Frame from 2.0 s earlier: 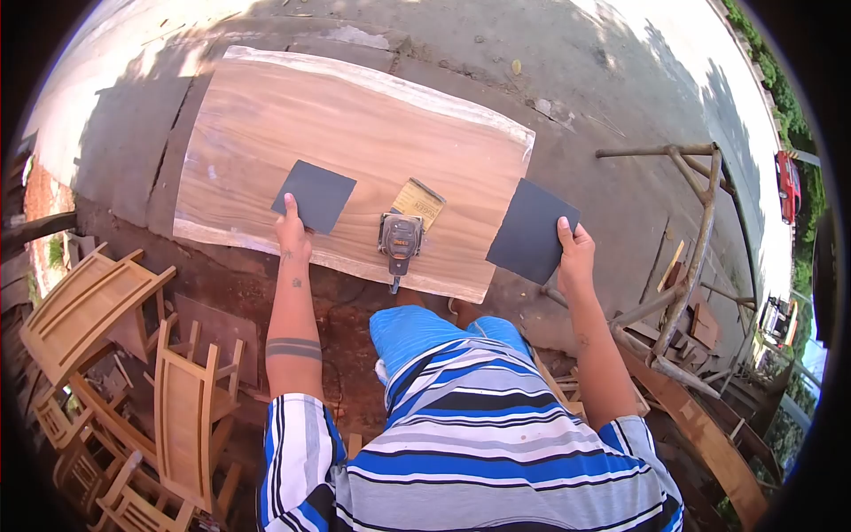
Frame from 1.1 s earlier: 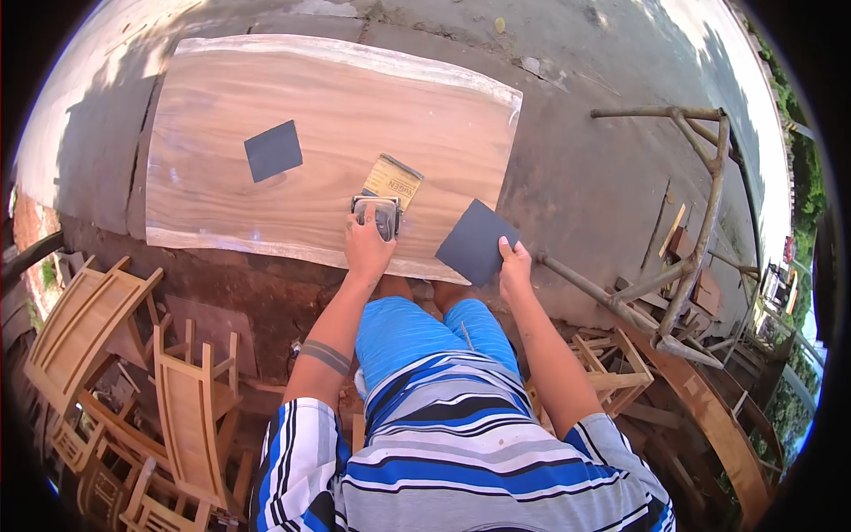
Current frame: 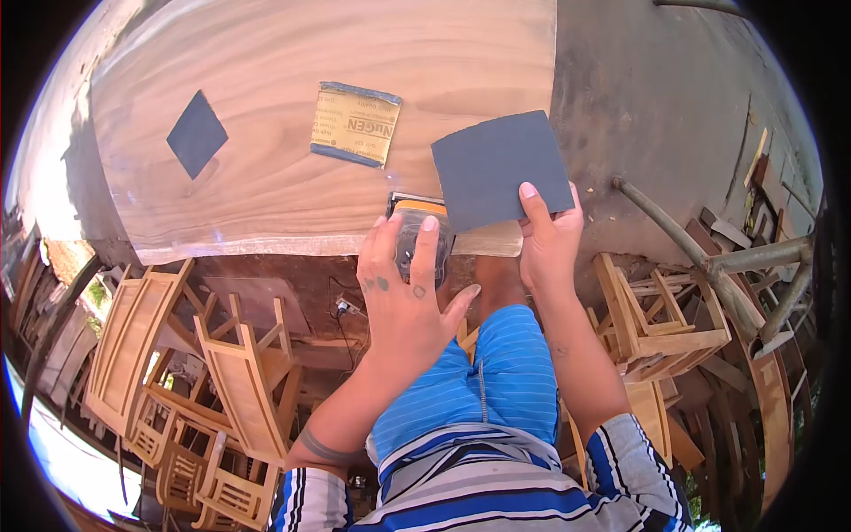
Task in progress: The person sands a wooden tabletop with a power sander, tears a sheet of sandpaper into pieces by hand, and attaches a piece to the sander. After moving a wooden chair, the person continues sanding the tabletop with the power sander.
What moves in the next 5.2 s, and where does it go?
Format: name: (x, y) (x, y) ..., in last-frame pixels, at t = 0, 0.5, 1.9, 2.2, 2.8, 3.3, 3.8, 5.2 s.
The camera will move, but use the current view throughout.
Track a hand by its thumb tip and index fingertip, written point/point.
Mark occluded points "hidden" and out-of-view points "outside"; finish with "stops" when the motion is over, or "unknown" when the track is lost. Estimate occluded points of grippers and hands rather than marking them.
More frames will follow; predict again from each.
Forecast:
orange and gray power sander: (420, 237) (421, 253) (408, 252) (408, 253) (411, 263) (407, 263) (404, 273) (405, 273)
dark sandpaper piece with yellow printed back: (501, 170) (328, 210) (274, 246) (284, 237) (294, 246) (307, 284) (287, 296) (355, 331)
left hand: (459, 282)/(428, 216) (307, 248)/(321, 224) (268, 274)/(274, 257) (274, 267)/(284, 247) (287, 273)/(295, 255) (305, 307)/(310, 289) (294, 321)/(295, 307) (357, 323)/(400, 328)
right hand: (526, 186)/(535, 173) (457, 252)/(428, 272) (406, 277)/(422, 246) (403, 277)/(429, 238) (407, 292)/(442, 248) (407, 279)/(441, 236) (408, 275)/(441, 235) (393, 346)/(392, 317)

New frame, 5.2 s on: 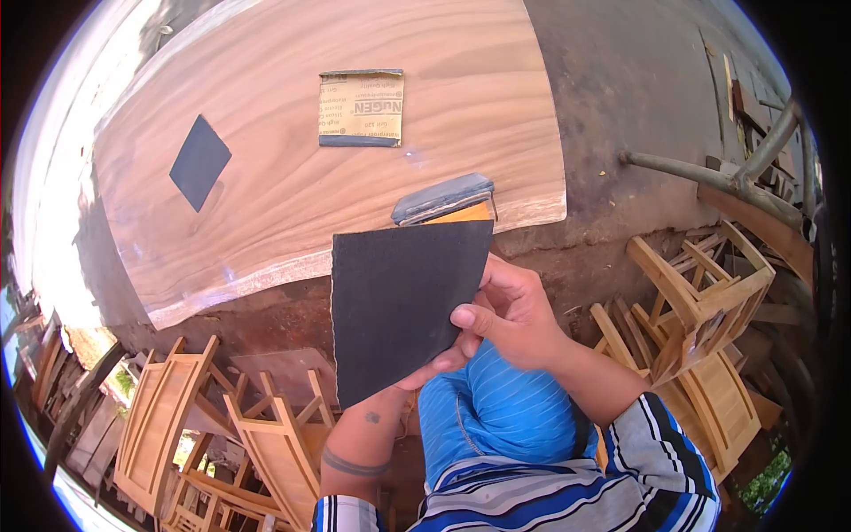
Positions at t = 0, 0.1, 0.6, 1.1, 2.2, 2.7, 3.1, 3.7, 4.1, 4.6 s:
dark sandpaper piece with yellow printed back: (403, 302) (436, 215) (367, 125) (404, 145) (420, 147) (425, 146) (417, 145) (410, 152) (413, 150) (417, 155)
left hand: (404, 286)/(464, 286) (381, 274)/(428, 262) (371, 202)/(361, 188) (401, 202)/(396, 185) (390, 220)/(375, 215) (390, 223)/(376, 220) (388, 224)/(379, 221) stops
right hand: (461, 309)/(450, 272) (479, 264)/(472, 244) (495, 169)/(495, 151) (492, 203)/(491, 193) (491, 191)/(494, 182) (494, 188)/(497, 179) (497, 186)/(500, 181) (493, 189)/(496, 183) stops

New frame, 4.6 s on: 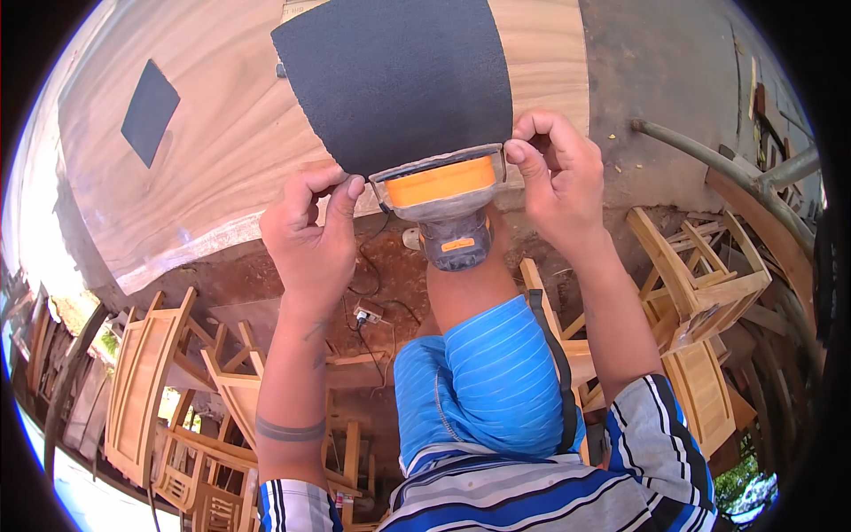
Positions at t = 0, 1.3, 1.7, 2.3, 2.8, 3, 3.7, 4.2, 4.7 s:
left hand: (355, 181)/(344, 178) (361, 181)/(353, 173) (360, 181)/(349, 168) (374, 171)/(351, 157) (361, 183)/(350, 173) (361, 184)/(352, 174) (362, 185)/(357, 175) (368, 192)/(350, 171) (385, 218)/(370, 149)
right hand: (506, 141)/(512, 137) (505, 140)/(511, 134) (509, 141)/(514, 133) (497, 141)/(510, 131) (508, 142)/(512, 131) (508, 140)/(511, 131) (511, 143)/(513, 133) (507, 150)/(513, 127) (508, 176)/(498, 121)

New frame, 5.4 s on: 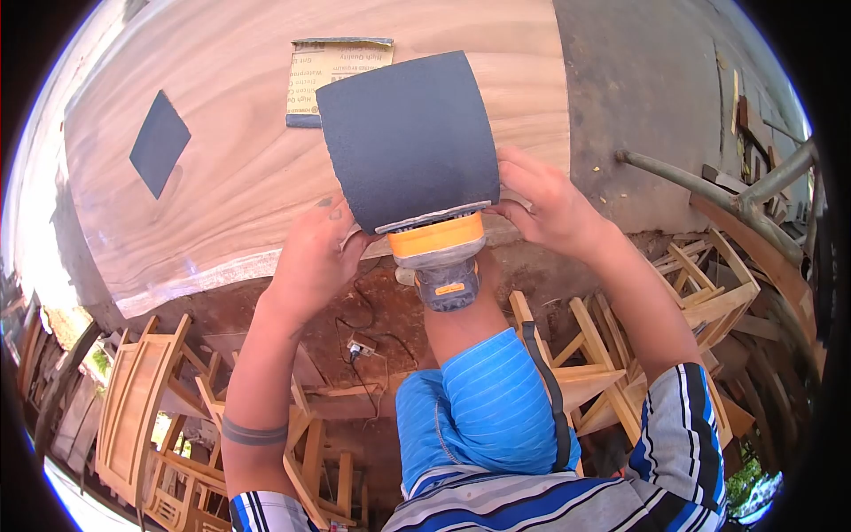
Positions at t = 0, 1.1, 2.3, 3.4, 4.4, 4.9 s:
orange and gray power sander: (440, 251) (440, 313) (431, 246) (414, 245) (408, 233) (409, 241)
dark sandpaper piece with yellow printed back: (410, 140) (489, 167) (398, 115) (384, 122) (370, 163) (391, 199)
left hand: (365, 241)/(372, 203) (338, 402)/(374, 267) (397, 269)/(368, 243) (352, 210)/(363, 167) (282, 204)/(347, 171) (290, 194)/(349, 183)
right hand: (500, 209)/(486, 182) (489, 355)/(434, 283) (475, 212)/(454, 181) (457, 188)/(421, 149) (428, 168)/(405, 151) (439, 171)/(403, 155)

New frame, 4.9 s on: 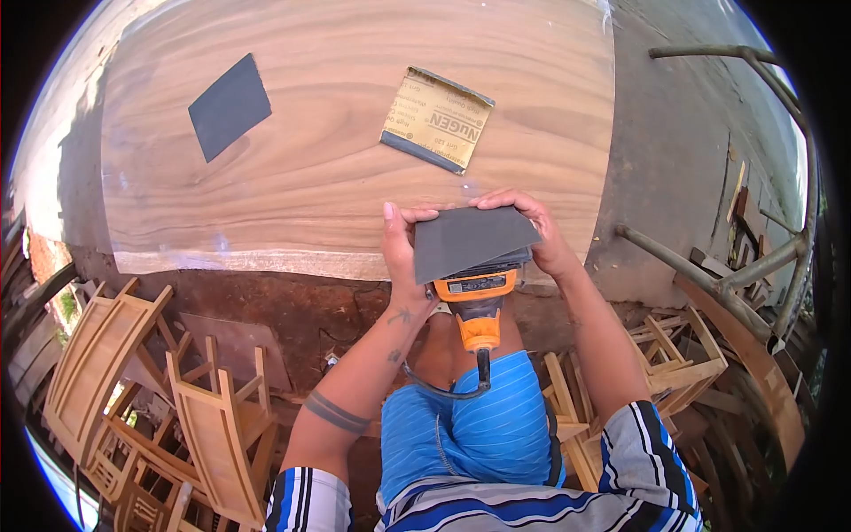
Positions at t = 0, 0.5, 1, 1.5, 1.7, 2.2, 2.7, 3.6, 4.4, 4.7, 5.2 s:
orange and gray power sander: (473, 275) (482, 263) (478, 262) (487, 262) (486, 264) (487, 264) (497, 265) (501, 265) (489, 268) stops
dark sandpaper piece with yellow printed back: (472, 239) (482, 224) (476, 224) (485, 226) (482, 226) (490, 225) (510, 225) (509, 225) (494, 227) (490, 228) (484, 229)
left hand: (380, 207)/(434, 214) (439, 231)/(448, 212) (456, 257)/(457, 213) (458, 247)/(465, 220) (453, 243)/(456, 219) (464, 236)/(478, 212) (495, 234)/(504, 220) (484, 234)/(496, 221) (465, 234)/(473, 216) (452, 236)/(460, 222) (437, 236)/(449, 225)
right hand: (526, 231)/(483, 204) (499, 260)/(486, 207) (488, 246)/(477, 214) (524, 237)/(515, 217) (521, 234)/(514, 214) (519, 226)/(515, 207) (527, 228)/(520, 212) (528, 234)/(528, 222) (520, 231)/(528, 227) stops

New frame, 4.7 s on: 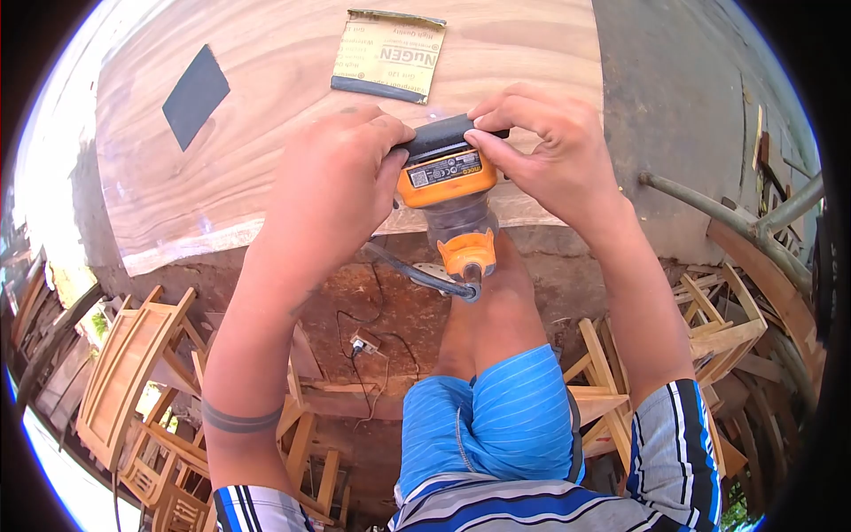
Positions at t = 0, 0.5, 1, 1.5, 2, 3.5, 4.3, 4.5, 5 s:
orange and gray power sander: (449, 185) (443, 187) (444, 185) (447, 182) (447, 182) (446, 174) (436, 171) (430, 175) (431, 177)
dark sandpaper piece with yellow printed back: (440, 136) (433, 138) (432, 137) (436, 135) (437, 135) (431, 131) (420, 127) (410, 132) (414, 133)
left hand: (394, 153)/(400, 135) (378, 157)/(390, 143) (366, 170)/(359, 164) (372, 175)/(365, 178) (356, 147)/(344, 127) (420, 149)/(424, 134) (380, 145)/(378, 121) (351, 159)/(347, 137) (375, 172)/(378, 152)
right hand: (482, 135)/(491, 130) (481, 137)/(488, 126) (495, 133)/(491, 114) (504, 134)/(506, 140) (507, 137)/(517, 135) (440, 132)/(441, 122) (460, 127)/(447, 127) stops

